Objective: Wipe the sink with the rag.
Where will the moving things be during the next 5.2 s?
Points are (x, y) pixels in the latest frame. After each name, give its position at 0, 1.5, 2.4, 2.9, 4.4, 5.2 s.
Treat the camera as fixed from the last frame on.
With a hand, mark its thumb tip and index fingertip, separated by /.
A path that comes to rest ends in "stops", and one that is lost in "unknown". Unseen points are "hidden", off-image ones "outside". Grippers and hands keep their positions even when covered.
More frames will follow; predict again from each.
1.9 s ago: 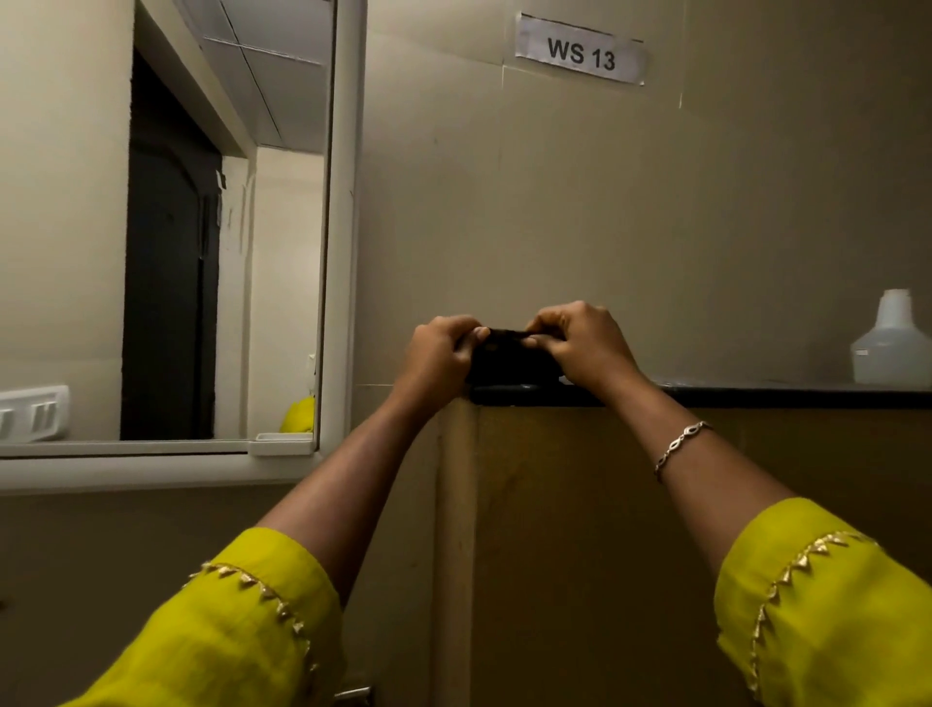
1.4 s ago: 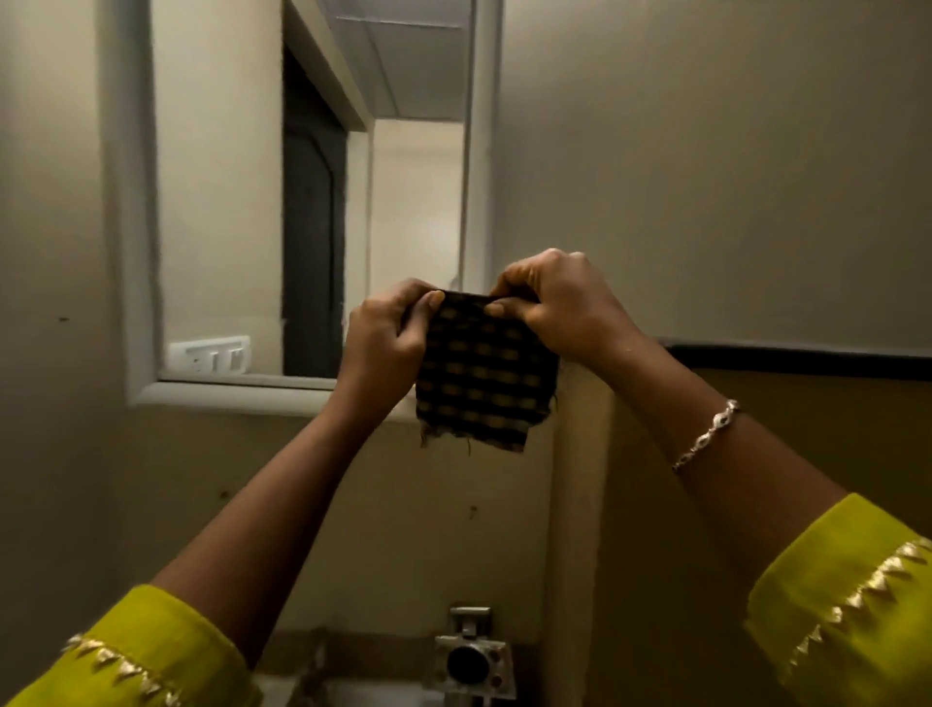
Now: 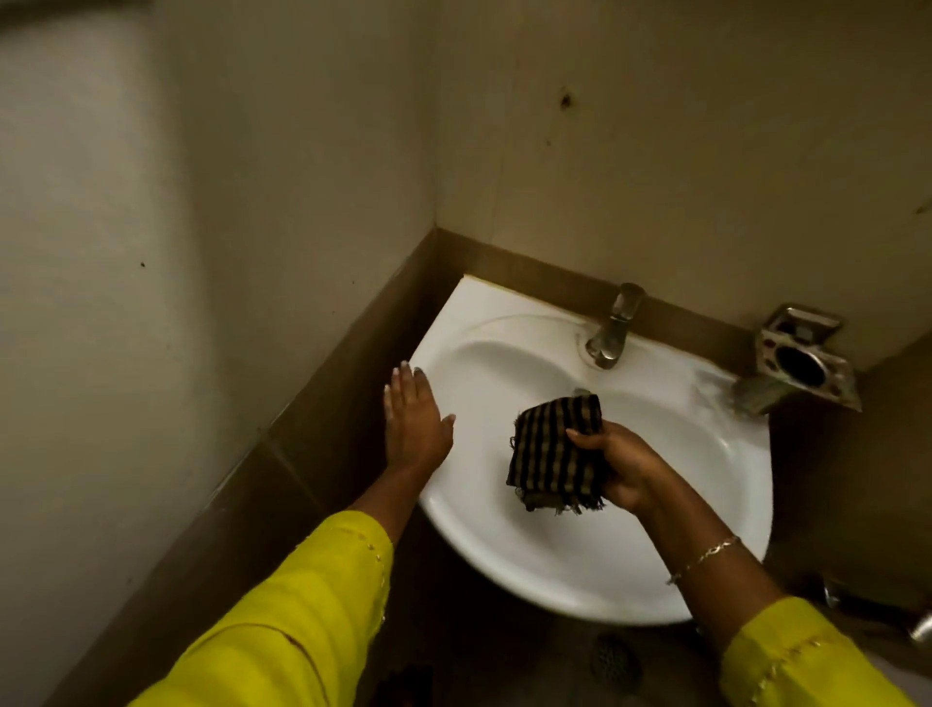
dark checkered rag: (558, 453) (546, 322) (477, 301) (467, 309) (436, 353) (420, 399)
left hand: (449, 409)/(411, 365) (425, 429)/(407, 377) (434, 443)/(408, 392) (432, 437)/(406, 392) (439, 390)/(396, 373) (373, 404)/(392, 401)
right hand: (567, 438)/(554, 425) (522, 323)/(533, 317) (456, 303)/(460, 287) (439, 318)/(447, 292) (412, 331)/(431, 307) (377, 396)/(423, 352)

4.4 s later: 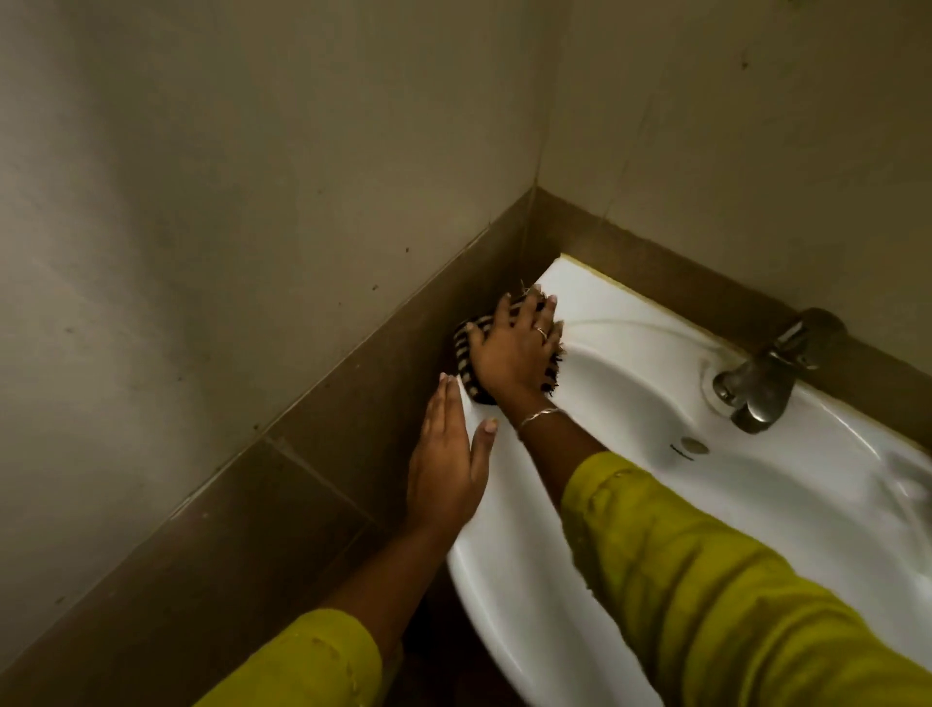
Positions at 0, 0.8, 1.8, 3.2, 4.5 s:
dark checkered rag: (505, 350) (474, 408) (518, 623) outside (926, 627)
left hand: (494, 419)/(448, 372) (411, 407)/(439, 403) (542, 531)/(505, 444) (557, 556)/(518, 501) (571, 573)/(533, 500)
right hand: (480, 318)/(510, 290) (421, 394)/(488, 349) (465, 610)/(478, 527) outside (887, 625)/outside

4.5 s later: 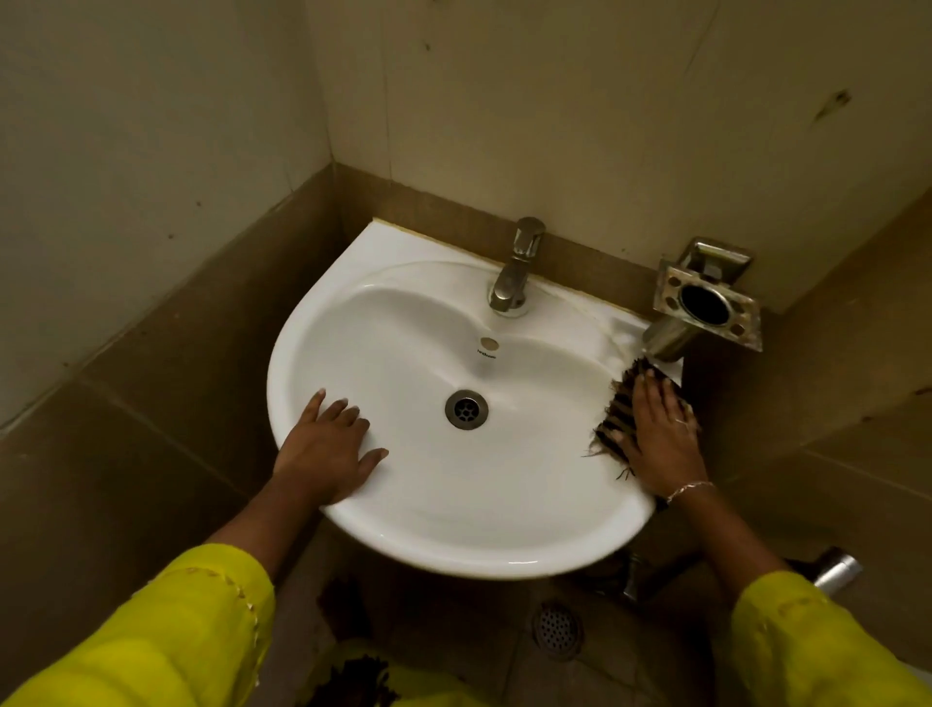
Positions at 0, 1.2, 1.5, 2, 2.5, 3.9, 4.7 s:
dark checkered rag: (638, 420) (593, 320) (553, 306) (510, 331) (456, 284) (312, 345) (333, 432)
left hand: (390, 443)/(369, 410) (384, 449)/(359, 439) (384, 443)/(374, 410) (375, 441)/(357, 433) (371, 428)/(356, 394) (336, 389)/(294, 351) (298, 373)/(288, 342)
right hand: (618, 427)/(641, 373) (561, 323)/(608, 308) (522, 322)/(548, 300) (495, 377)/(499, 333) (431, 304)/(449, 264) (270, 363)/(282, 315) (285, 426)/(313, 388)

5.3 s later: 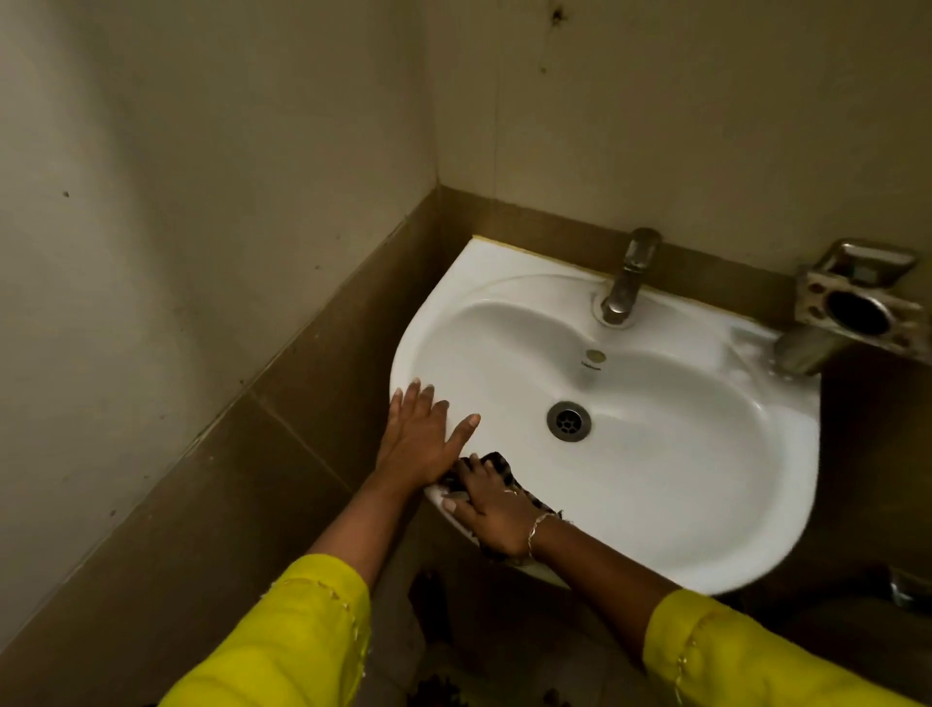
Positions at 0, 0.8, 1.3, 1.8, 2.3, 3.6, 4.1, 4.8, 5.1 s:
dark checkered rag: (495, 500) (647, 548) (734, 491) (683, 389) (633, 368) (539, 499) (466, 411) (494, 325) (529, 332)
left hand: (473, 413)/(445, 395) (472, 416)/(431, 384) (475, 417)/(432, 382) (479, 414)/(433, 378) (474, 412)/(434, 375) (454, 405)/(440, 376) (471, 402)/(442, 377) (477, 396)/(437, 381) (477, 397)/(434, 379)
right hand: (439, 498)/(451, 453) (630, 580)/(591, 525) (735, 522)/(677, 492) (720, 429)/(685, 401) (680, 376)/(632, 380) (533, 531)/(502, 490) (450, 437)/(437, 429) (478, 357)/(471, 304) (542, 351)/(511, 324)

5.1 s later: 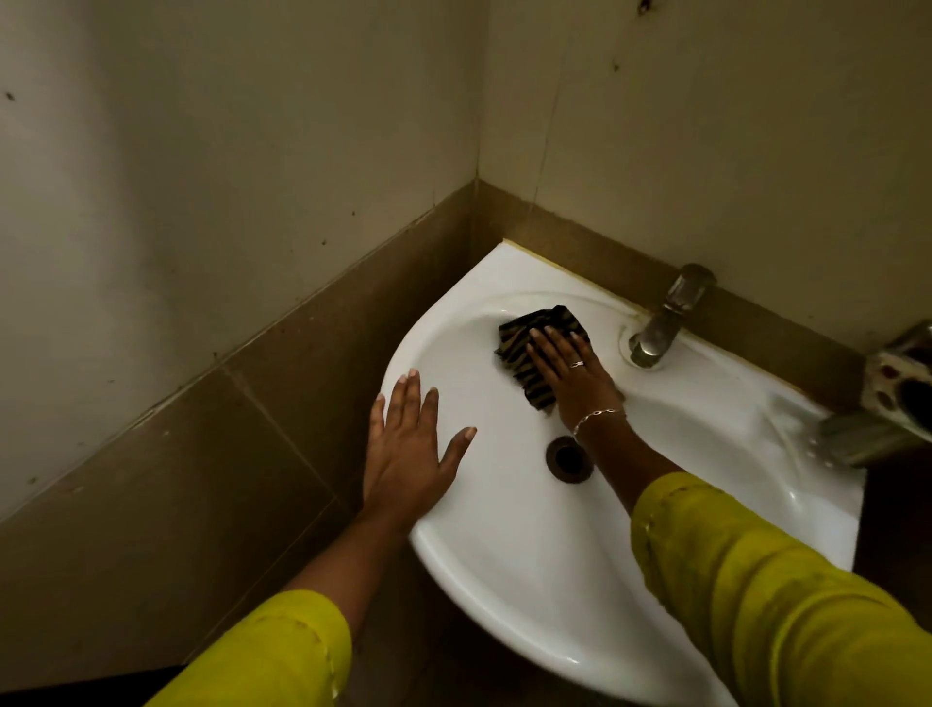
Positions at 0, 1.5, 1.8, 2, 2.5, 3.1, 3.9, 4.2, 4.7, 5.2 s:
dark checkered rag: (545, 354) (483, 384) (455, 392) (461, 420) (477, 507) (617, 598) (678, 460) (622, 415) (653, 456) (631, 557)
right hand: (555, 378)/(526, 342) (460, 385)/(480, 351) (427, 405)/(438, 363) unknown

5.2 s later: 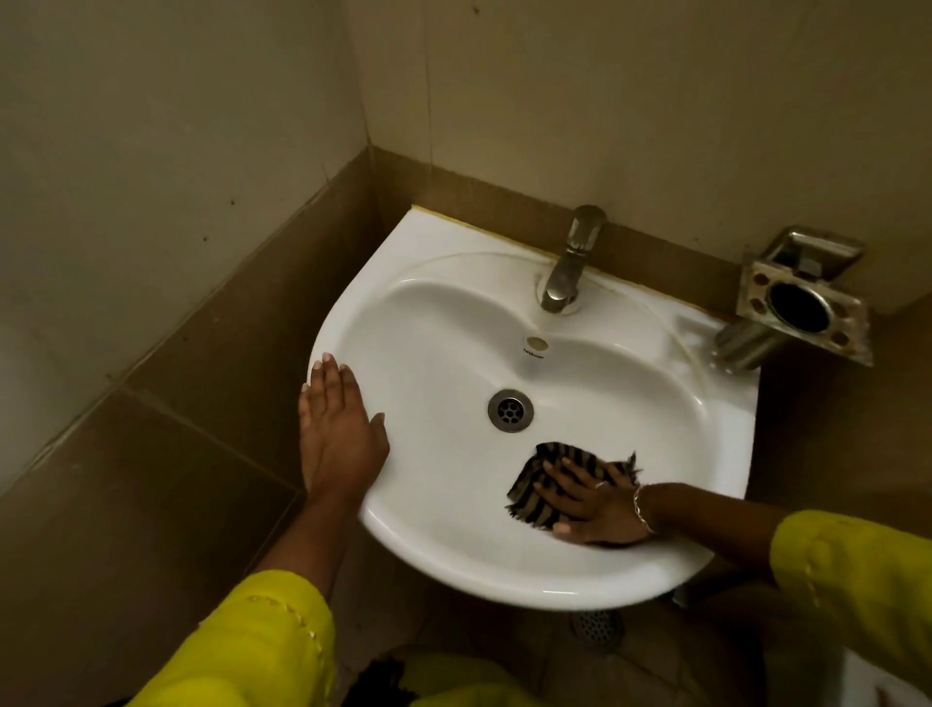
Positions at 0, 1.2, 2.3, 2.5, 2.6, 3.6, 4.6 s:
dark checkered rag: (568, 487) (435, 337) (442, 434) (461, 463) (478, 475) (573, 427) (503, 423)
right hand: (552, 526)/(529, 484) (442, 371)/(424, 345) (408, 455)/(406, 417) (427, 491)/(421, 449) (450, 510)/(440, 462) (540, 444)/(528, 413) (506, 401)/(495, 397)

